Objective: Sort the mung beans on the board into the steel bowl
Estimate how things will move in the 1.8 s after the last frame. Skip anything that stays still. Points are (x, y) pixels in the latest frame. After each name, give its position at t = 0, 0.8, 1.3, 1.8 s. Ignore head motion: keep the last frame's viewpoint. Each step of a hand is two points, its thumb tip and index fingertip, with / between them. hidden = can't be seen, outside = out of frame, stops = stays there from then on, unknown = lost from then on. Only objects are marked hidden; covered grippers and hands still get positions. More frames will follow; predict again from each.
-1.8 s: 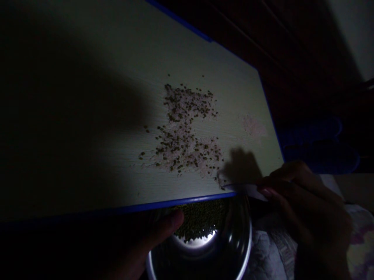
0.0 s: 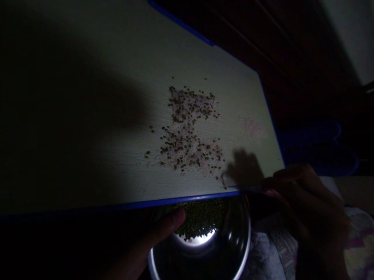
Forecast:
small metal spoon: (247, 187) (246, 190) (244, 188) (240, 195)
left hand: (154, 204)/(150, 186) (173, 203)/(173, 179) (183, 204)/(186, 177) (185, 209)/(187, 177)
right hand: (267, 191)/(262, 188) (265, 192)/(263, 191) (260, 192)/(258, 189) (261, 196)/(255, 197)

